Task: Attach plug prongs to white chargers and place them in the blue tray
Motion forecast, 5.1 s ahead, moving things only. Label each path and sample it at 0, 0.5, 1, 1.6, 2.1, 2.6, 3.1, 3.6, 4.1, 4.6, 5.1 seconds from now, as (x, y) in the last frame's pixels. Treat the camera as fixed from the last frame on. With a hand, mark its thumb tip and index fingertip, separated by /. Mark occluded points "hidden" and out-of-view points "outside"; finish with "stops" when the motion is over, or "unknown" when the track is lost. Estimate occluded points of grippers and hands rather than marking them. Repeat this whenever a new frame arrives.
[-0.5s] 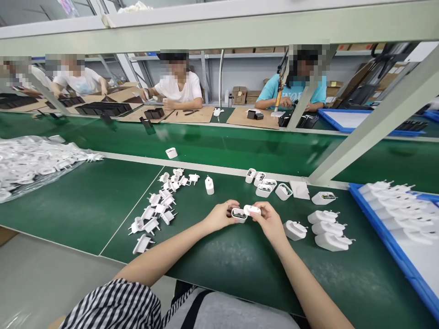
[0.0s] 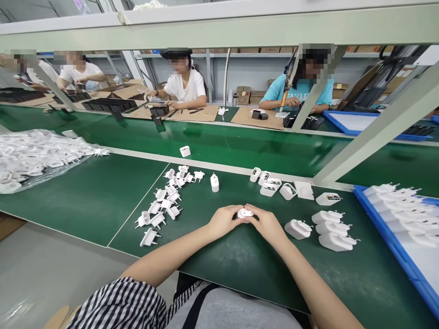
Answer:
white plug prong cap: (245, 213) (247, 214) (270, 238) (298, 236) stops
white charger body: (244, 218) (246, 219) (267, 243) (296, 240) stops
white plug prong cap: hidden hidden (178, 183) (225, 211) (260, 223) (250, 238) (251, 213) (246, 212) (247, 214) (249, 220) (293, 246)
white charger body: (185, 151) (185, 151) (185, 151) (185, 151) (209, 175) (230, 195) (247, 212) (246, 216) (246, 218) (247, 223) (289, 251)
white plug prong cap: hidden hidden hidden (217, 208) (227, 242) stops
left hand: (246, 219)/(247, 210) (242, 225)/(236, 222) (188, 189)/(189, 186) (217, 212)/(220, 205) (228, 161)/(227, 153) unknown
right hand: (247, 216)/(240, 207) (247, 215)/(240, 210) (270, 240)/(268, 239) (259, 241)/(256, 219) (266, 220)/(263, 219) (253, 237)/(249, 231) (255, 216)/(252, 211) (248, 215)/(243, 204) (247, 218)/(243, 210) (248, 228)/(248, 226) (294, 255)/(296, 245)

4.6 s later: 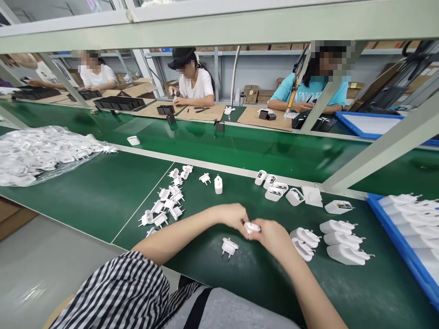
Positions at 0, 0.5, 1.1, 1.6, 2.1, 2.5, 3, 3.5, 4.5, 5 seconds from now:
white plug prong cap: (252, 227) (298, 257) (301, 258) (304, 259) stops
white charger body: (250, 230) (293, 263) (299, 264) (304, 265) (304, 265) (304, 265) (304, 265) (304, 265) (304, 265) (304, 261)
white plug prong cap: (204, 178) (205, 179) (274, 253) (273, 251) (263, 222) (256, 224) (256, 223) (257, 225) (285, 277) (299, 269)
white charger body: (261, 177) (261, 177) (261, 177) (260, 187) (255, 223) (254, 230) (255, 229) (256, 231) (282, 283) (296, 273)
left hand: (250, 241)/(244, 235) (202, 182)/(204, 178) (266, 232)/(271, 234) (255, 193)/(261, 180) (252, 227)/(257, 217) (255, 234)/(258, 220) (256, 231)/(258, 218) (253, 234)/(250, 225) (276, 282)/(270, 267) (295, 283)/(297, 223)
right hand: (251, 234)/(251, 232) (299, 267)/(302, 256) (271, 253)/(266, 240) (272, 253)/(267, 245) (266, 224)/(262, 217) (259, 227)/(254, 221) (260, 226)/(254, 219) (258, 233)/(254, 222) (284, 283)/(282, 273) (326, 259)/(323, 243)

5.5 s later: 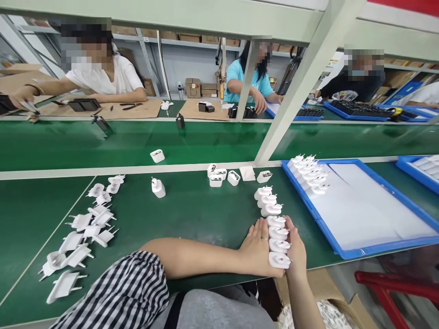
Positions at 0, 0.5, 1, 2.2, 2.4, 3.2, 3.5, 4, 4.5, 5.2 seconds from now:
white plug prong cap: (279, 232) (281, 221) stops
white charger body: (278, 236) (278, 225) stops
white plug prong cap: (280, 244) (285, 232) stops
white charger body: (279, 248) (281, 236) stops
white plug prong cap: (177, 248) (177, 248) (177, 248) (193, 205) (194, 204) (197, 206) (198, 205) (211, 215) (222, 212) (222, 212)
white plug prong cap: (280, 260) (287, 247) stops
white charger body: (279, 263) (283, 251) stops
white charger body: (157, 156) (157, 156) (186, 171) (183, 210) (186, 210) (193, 210) (195, 210) (208, 221) (221, 216) (221, 216)
white plug prong cap: hidden hidden hidden hidden hidden hidden hidden hidden (97, 221) (226, 215)
white plug prong cap: hidden hidden hidden hidden hidden hidden hidden (95, 243) (107, 242) hidden
left hand: (285, 274)/(266, 219) (213, 183)/(213, 168) (189, 175)/(191, 168) (194, 212)/(194, 201) (194, 211)/(194, 200) (194, 211)/(191, 207) (191, 218)/(189, 211) (145, 214)/(147, 207) (108, 220)/(111, 219) (218, 189)/(214, 182)
right hand: (294, 224)/(284, 215) (337, 225)/(320, 215) (251, 229)/(238, 226) (193, 206)/(187, 202) (194, 207)/(189, 205) (196, 210)/(191, 205) (198, 210)/(196, 211) (210, 216)/(211, 217) (209, 224)/(207, 207) (221, 221)/(219, 212)

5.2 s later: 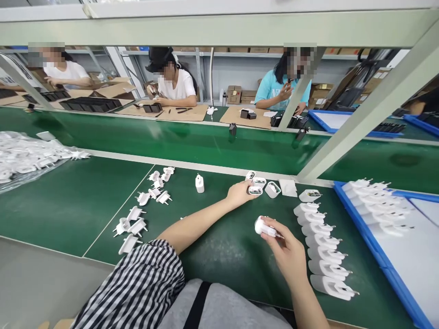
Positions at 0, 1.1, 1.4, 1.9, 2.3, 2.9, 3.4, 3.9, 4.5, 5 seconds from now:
white plug prong cap: (265, 227) (237, 227) (239, 228) (242, 229) (245, 230) (251, 231) stops
white charger body: (254, 190) (236, 232) (238, 233) (241, 234) (244, 234) (249, 236) stops
white plug prong cap: hidden (182, 225) (182, 225) (183, 232) (223, 238) (278, 223) (248, 207) (231, 213) (231, 214) (234, 216)
white charger body: (250, 176) (250, 176) (250, 176) (250, 176) (250, 176) (251, 178) (233, 211) (230, 218) (232, 218) (235, 220)
left hand: (256, 197)/(252, 189) (231, 233)/(228, 226) (228, 236)/(226, 231) (184, 230)/(182, 214) (216, 237)/(223, 229) (254, 189)/(253, 171) (229, 216)/(234, 207) (230, 221)/(232, 209) (233, 219)/(233, 212) (229, 224)/(224, 222)
right hand: (264, 232)/(261, 222) (235, 230)/(230, 222) (235, 227)/(230, 230) unknown

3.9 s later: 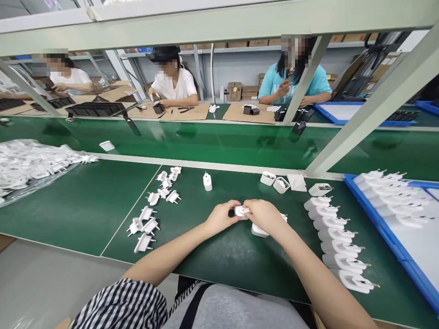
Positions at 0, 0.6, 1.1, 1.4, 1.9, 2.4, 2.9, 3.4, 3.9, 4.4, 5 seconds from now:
white plug prong cap: (241, 210) (242, 211) (244, 213) (243, 212) (254, 213) stops
white charger body: (241, 215) (242, 214) (245, 217) (243, 217) (253, 217) stops
white plug prong cap: hidden hidden hidden hidden (149, 197) (300, 204) (283, 194) (260, 193) (260, 193) (259, 193) (264, 194)
white charger body: (268, 178) (268, 178) (268, 178) (268, 178) (268, 178) (268, 180) (258, 193) (258, 200) (260, 200) stops
left hand: (241, 217)/(242, 206) (244, 216)/(243, 208) (240, 220)/(236, 219) (214, 210)/(218, 207) (164, 184)/(163, 183) (269, 186)/(277, 171) (259, 198)/(258, 189) (258, 202)/(259, 190) (261, 202)/(257, 194) (255, 206)/(253, 199) (204, 192)/(204, 184)
right hand: (249, 211)/(246, 213) (247, 214)/(244, 211) (247, 216)/(245, 217) (252, 216)/(249, 216) (252, 216)/(251, 203) (290, 201)/(290, 192) (279, 197)/(279, 191) (262, 197)/(259, 194) (263, 198)/(257, 195) (262, 198)/(257, 197) (272, 194)/(270, 179)

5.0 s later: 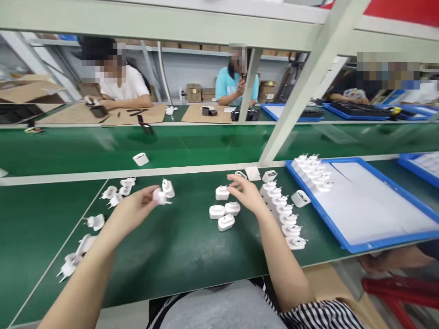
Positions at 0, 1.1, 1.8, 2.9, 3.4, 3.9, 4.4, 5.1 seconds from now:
white plug prong cap: (160, 196) (238, 177) (233, 180) (230, 180) (228, 180) (227, 185) (230, 184) (241, 188)
white charger body: (240, 175) (235, 183) (232, 185) (227, 185) (227, 186) (227, 190) (230, 190) (240, 192)
white charger body: (141, 159) (141, 159) (141, 159) (141, 159) (141, 159) (141, 159) (141, 159) (227, 159)
left hand: (159, 201)/(161, 192) (234, 187)/(236, 178) (231, 187)/(232, 179) (227, 190)/(229, 180) (225, 189)/(227, 184) (226, 194)/(224, 189) (221, 189)/(225, 185) (226, 165)/(229, 160)
right hand: (228, 189)/(225, 175) (239, 179)/(237, 175) (234, 182)/(232, 179) (233, 181)/(231, 178) (229, 185)/(225, 181) (228, 188)/(227, 188) (229, 188)/(230, 188) (240, 197)/(239, 186)

